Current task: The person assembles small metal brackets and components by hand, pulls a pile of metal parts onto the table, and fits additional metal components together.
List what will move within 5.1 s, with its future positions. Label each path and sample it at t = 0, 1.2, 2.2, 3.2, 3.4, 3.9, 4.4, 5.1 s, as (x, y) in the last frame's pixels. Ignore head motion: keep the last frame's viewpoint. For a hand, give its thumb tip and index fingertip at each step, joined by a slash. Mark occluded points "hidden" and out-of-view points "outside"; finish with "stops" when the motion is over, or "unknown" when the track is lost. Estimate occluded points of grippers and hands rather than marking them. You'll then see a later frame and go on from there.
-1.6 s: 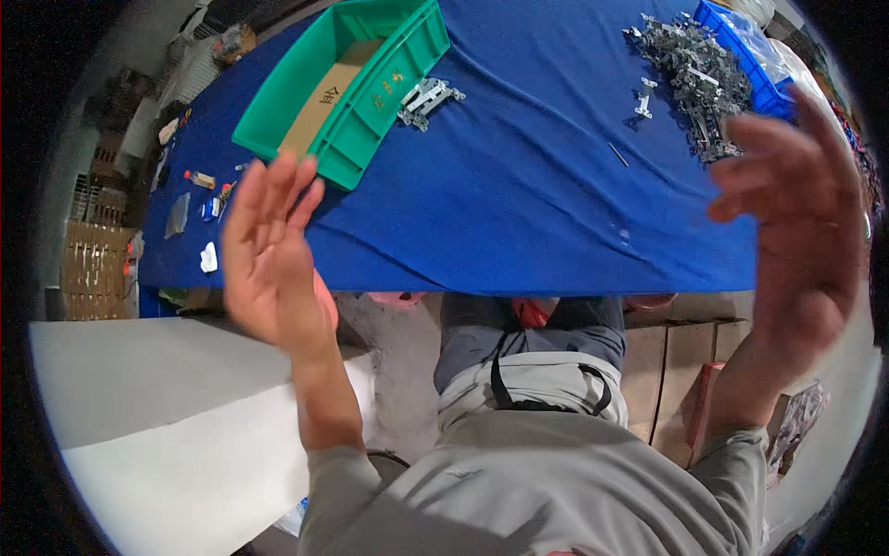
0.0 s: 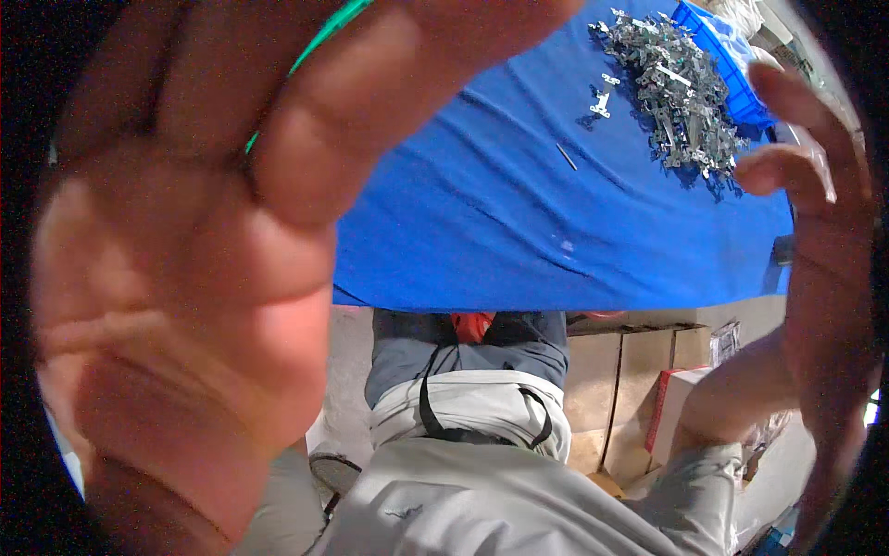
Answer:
silver metal bracket: (603, 99) (509, 156) (502, 154) (494, 157) (495, 161) (500, 171) (526, 172) (542, 174)
thin metal pin: (567, 156) (575, 190) (600, 193) (569, 193) (571, 191) (570, 175) (550, 170) (551, 179)
right hand: (825, 395)/(814, 123) (589, 208)/(589, 200) (601, 201)/(606, 199) (569, 200)/(574, 200) (572, 200)/(576, 201) (572, 181)/(571, 187) (565, 176)/(563, 180) (565, 184)/(567, 184)

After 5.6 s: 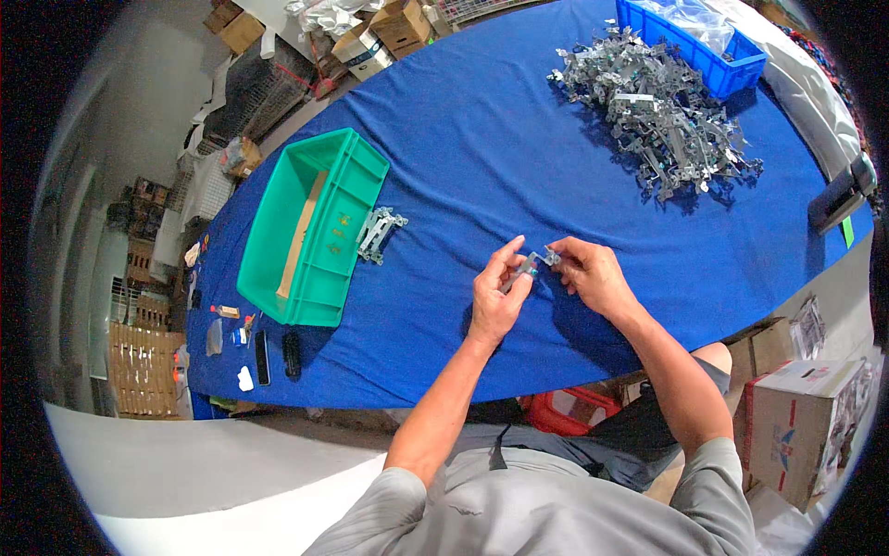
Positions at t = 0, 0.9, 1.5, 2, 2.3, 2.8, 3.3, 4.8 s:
thin metal pin: (549, 250) (557, 248) (551, 260) (550, 256) (566, 231) (550, 258) (550, 255) (560, 244)
left hand: (530, 275)/(528, 249) (540, 281)/(542, 258) (520, 261)/(523, 247) (535, 278)/(537, 258) (541, 278)/(543, 259) (521, 262)/(524, 247) (534, 278)/(535, 258) (525, 248)/(530, 237)
right hand: (561, 264)/(550, 250) (559, 257)/(557, 259) (556, 265)/(557, 269) (557, 261)/(551, 262) (565, 246)/(564, 249) (558, 264)/(557, 266) (557, 256)/(551, 263) (566, 251)/(565, 255)

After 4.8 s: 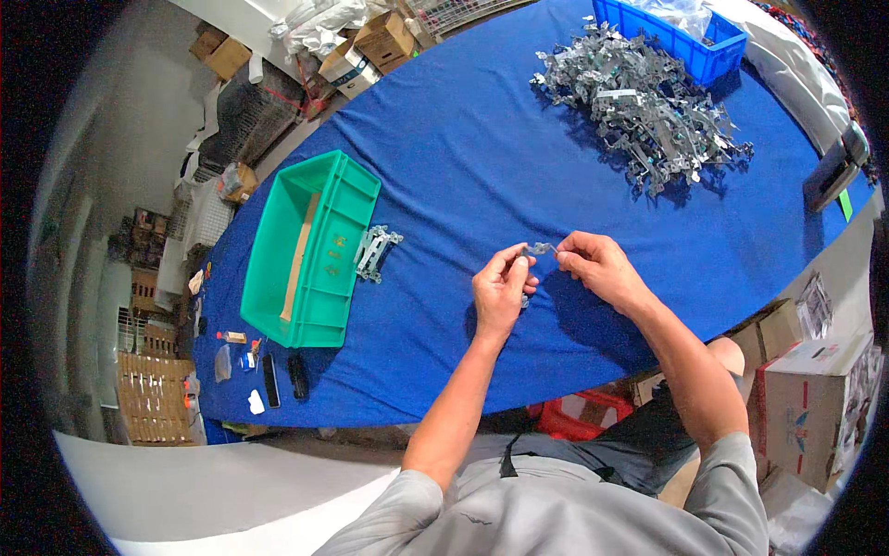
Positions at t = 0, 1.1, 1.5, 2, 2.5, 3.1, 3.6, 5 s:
silver metal bracket: (529, 261) (527, 257) (534, 267) (534, 259) (532, 257) (544, 271) (532, 257) (545, 270)
left hand: (520, 256)/(525, 244) (526, 265)/(526, 247) (531, 283)/(524, 256) (527, 272)/(524, 254) (526, 266)/(525, 251) (541, 281)/(538, 260) (523, 266)/(526, 253) (539, 280)/(536, 258)
right hand: (561, 256)/(560, 260) (559, 255)/(561, 253) (552, 260)/(547, 260) (559, 237)/(557, 242) (557, 260)/(556, 263) (556, 253)/(554, 258) (560, 243)/(558, 252) (560, 256)/(553, 258)

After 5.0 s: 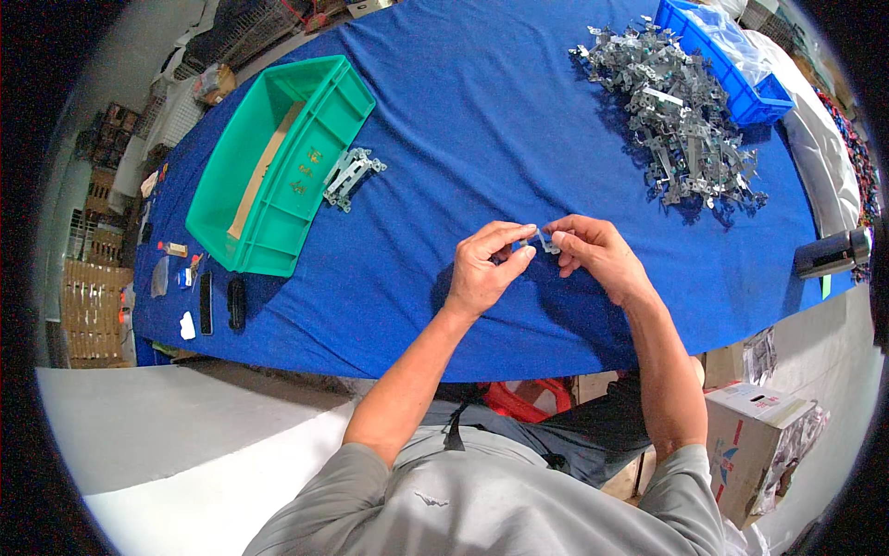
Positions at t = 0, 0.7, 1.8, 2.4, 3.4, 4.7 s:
silver metal bracket: (538, 242) (521, 222) (530, 232) (533, 234) (532, 232) (524, 227)
thin metal pin: (546, 229) (548, 233) (550, 236) (567, 214) (549, 238) (545, 235)
left hand: (530, 251)/(532, 227) (514, 230)/(514, 214) (527, 241)/(523, 221) (528, 245)/(525, 223) (527, 242)/(523, 222) (522, 238)/(519, 220)
right hand: (558, 232)/(547, 232) (551, 240)/(550, 247) (554, 238)/(552, 236) (568, 220)/(566, 224) (553, 236)/(554, 233) (552, 245)/(550, 246)

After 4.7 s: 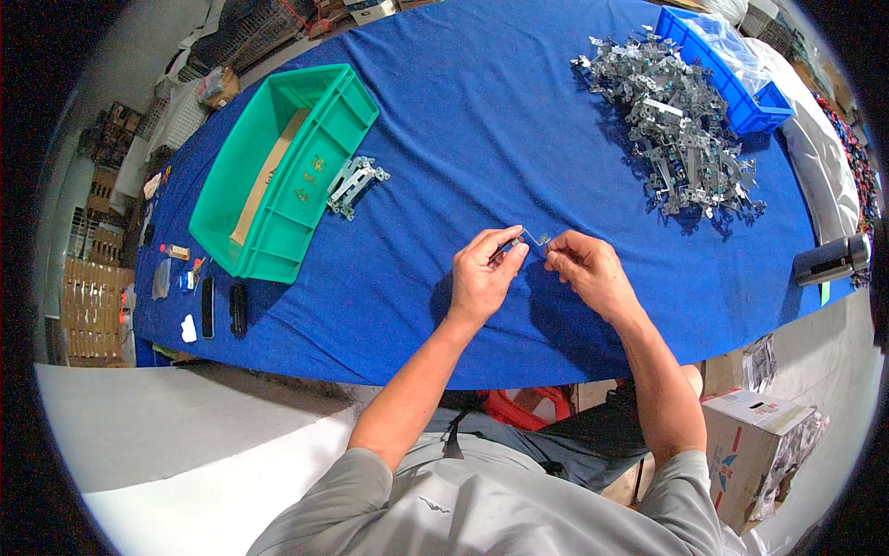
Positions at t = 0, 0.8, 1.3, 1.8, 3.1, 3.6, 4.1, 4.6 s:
left hand: (523, 248)/(521, 231) (532, 258)/(530, 238) (520, 244)/(519, 228) (526, 250)/(521, 232) (522, 249)/(518, 233) (531, 257)/(529, 237) (523, 251)/(518, 229) (508, 242)/(502, 212)
right hand: (552, 256)/(550, 256) (554, 249)/(555, 247) (551, 254)/(546, 253) (552, 254)/(554, 249) (551, 254)/(552, 255) (550, 252)/(552, 246) (560, 246)/(561, 240) (556, 244)/(554, 249)

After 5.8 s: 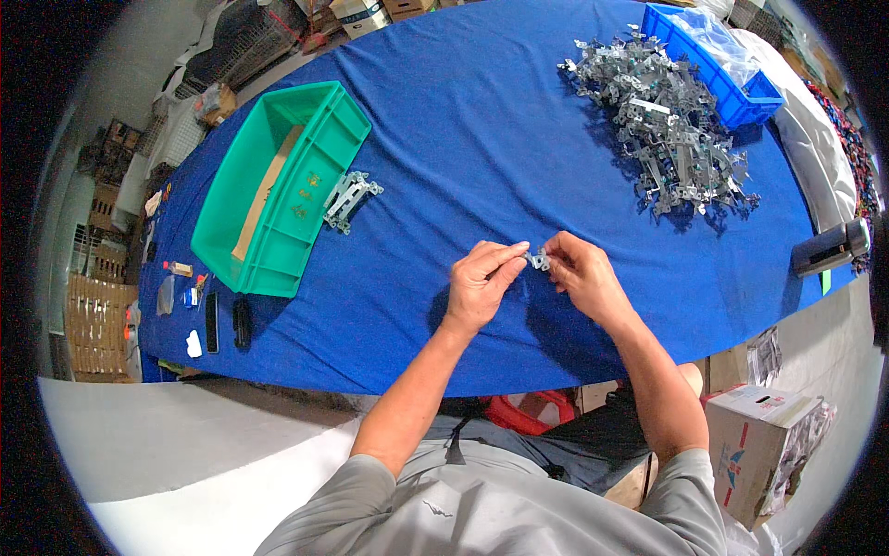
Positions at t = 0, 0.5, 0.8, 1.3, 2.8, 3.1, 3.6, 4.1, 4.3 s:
silver metal bracket: (533, 260) (537, 265) (516, 250) (527, 256) (531, 258) (536, 264) (516, 247) (532, 258) (535, 263)
left hand: (522, 261)/(524, 244) (526, 266)/(529, 251) (503, 245)/(510, 236) (511, 253)/(517, 241) (516, 255)/(520, 244) (523, 260)/(529, 250) (501, 243)/(509, 237) (516, 254)/(521, 243) (520, 259)/(526, 248)

